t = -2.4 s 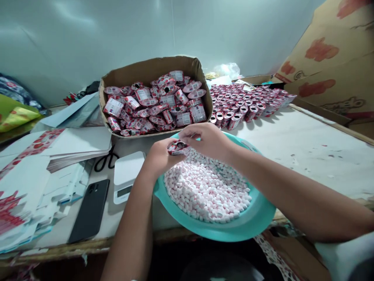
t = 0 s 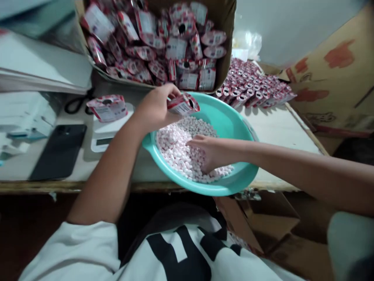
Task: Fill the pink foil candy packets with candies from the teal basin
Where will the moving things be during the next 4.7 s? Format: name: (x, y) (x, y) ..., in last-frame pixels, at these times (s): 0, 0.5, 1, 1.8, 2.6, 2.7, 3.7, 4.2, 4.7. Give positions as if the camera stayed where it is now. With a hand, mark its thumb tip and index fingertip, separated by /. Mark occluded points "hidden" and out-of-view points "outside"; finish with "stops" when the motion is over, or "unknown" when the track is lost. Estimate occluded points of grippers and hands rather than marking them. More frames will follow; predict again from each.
pink foil candy packet: (183, 105) (184, 121) (178, 118) (179, 121) (179, 120) (182, 118) (182, 119) (179, 117) (182, 112)
left hand: (185, 111)/(178, 100) (177, 128)/(192, 120) (177, 129)/(190, 119) (178, 130)/(186, 119) (180, 130)/(187, 119) (180, 127)/(188, 115) (181, 126)/(189, 118) (181, 125)/(187, 119) (183, 122)/(190, 109)
right hand: (204, 170)/(186, 147) (196, 157)/(195, 152) (186, 125)/(185, 111) (197, 180)/(187, 151) (194, 124)/(189, 108) (198, 130)/(197, 107) (199, 157)/(185, 146) (193, 124)/(186, 111) (193, 105)/(191, 108)

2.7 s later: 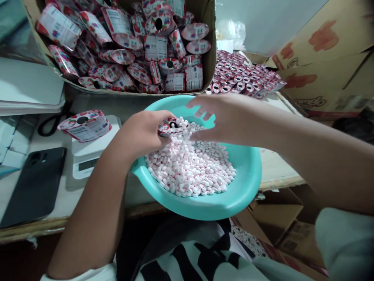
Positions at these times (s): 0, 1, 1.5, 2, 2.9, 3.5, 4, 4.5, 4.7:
pink foil candy packet: (171, 127) (171, 129) (167, 127) (169, 122) (167, 120) (165, 120) (168, 116) (166, 112) (161, 106)
left hand: (170, 138)/(178, 122) (170, 137)/(178, 126) (170, 137)/(177, 127) (172, 133)/(179, 116) (172, 131)/(177, 113) (173, 129)/(174, 117) (174, 128)/(176, 109) (168, 122)/(165, 106) (165, 118)/(155, 95)
right hand: (191, 140)/(186, 112) (195, 169)/(179, 157) (184, 135)/(174, 120) (181, 112)/(180, 115) (186, 110)/(178, 116) (176, 110)/(166, 112) (180, 104)/(175, 102) unknown

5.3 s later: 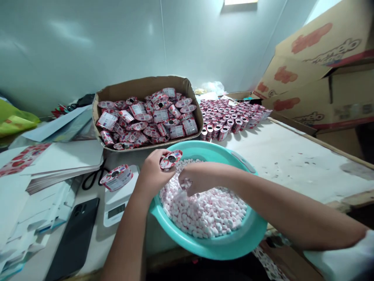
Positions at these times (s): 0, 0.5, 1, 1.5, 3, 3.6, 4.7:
pink foil candy packet: (116, 178) (116, 178) (116, 178) (116, 178) (115, 178) (113, 172) (151, 163)
pink foil candy packet: (171, 160) (176, 170) (174, 164) (173, 161) (178, 154) (180, 151) (186, 146)
left hand: (173, 167)/(174, 156) (180, 178)/(182, 171) (181, 171)/(178, 163) (175, 168)/(175, 157) (120, 183)/(113, 161) (111, 180)/(112, 171) (146, 168)/(151, 160)
right hand: (192, 194)/(186, 190) (184, 172)/(181, 165) (182, 167)/(176, 159) (186, 157)/(178, 152) (181, 160)/(178, 149) (179, 157)/(180, 145) (185, 152)/(186, 140)

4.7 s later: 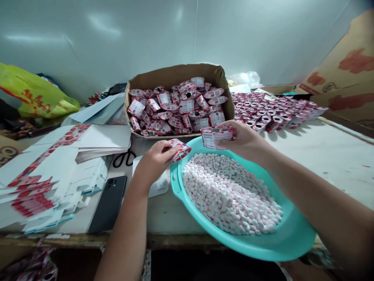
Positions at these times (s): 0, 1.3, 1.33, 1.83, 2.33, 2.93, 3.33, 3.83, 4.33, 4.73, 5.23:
pink foil candy packet: (179, 150) (143, 157) (143, 158) (143, 159) (143, 158) (169, 144) (178, 150) (181, 149) (175, 150) (150, 146) (144, 158)
pink foil candy packet: (217, 137) (213, 145) (212, 146) (215, 147) (216, 139) (213, 141) (214, 142) (215, 142) (215, 142) stops
left hand: (173, 154)/(179, 147) (143, 161)/(141, 152) (143, 163)/(142, 155) (144, 163)/(138, 148) (145, 165)/(138, 150) (170, 150)/(166, 137) (172, 155)/(179, 148) (174, 157)/(186, 152) (167, 154)/(176, 146) (152, 151)/(149, 140) (145, 155)/(139, 145)
right hand: (215, 144)/(217, 131) (214, 152)/(211, 141) (214, 152)/(211, 141) (215, 152)/(213, 141) (215, 147)/(215, 132) (214, 148)/(213, 136) (215, 150)/(213, 139) stops

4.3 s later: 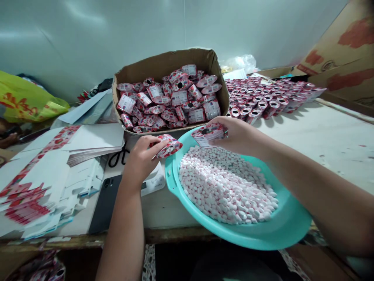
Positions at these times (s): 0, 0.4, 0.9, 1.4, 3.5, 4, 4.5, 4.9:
pink foil candy packet: (167, 146) (141, 143) (138, 157) (137, 157) (178, 100) (258, 117) (241, 127) (241, 127)
pink foil candy packet: (209, 134) (209, 135) (209, 137) (210, 136) hidden hidden hidden (191, 141)
left hand: (160, 150)/(169, 142) (145, 149)/(141, 138) (138, 154)/(132, 143) (119, 142)/(122, 146) (196, 82)/(175, 94) (273, 113)/(262, 114) (264, 92)/(247, 101) (107, 159)/(110, 162)

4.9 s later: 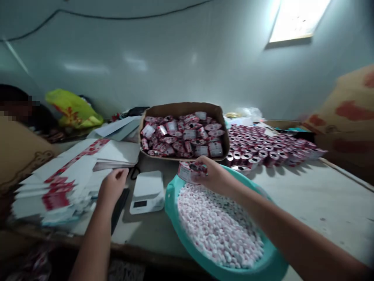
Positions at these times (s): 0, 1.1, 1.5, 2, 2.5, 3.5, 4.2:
pink foil candy packet: (192, 172) (145, 178) (145, 178) (145, 177) (177, 170) (180, 172) (150, 174)
left hand: (126, 171)/(126, 174) (121, 211)/(125, 211) (123, 211)/(126, 211) (143, 183)/(134, 170) (175, 171)/(177, 162) (177, 176)/(181, 168) (152, 177)/(147, 170)
right hand: (195, 177)/(195, 168) (186, 189)/(177, 184) (205, 220)/(186, 199) (205, 210)/(193, 205) (206, 213)/(194, 204) unknown

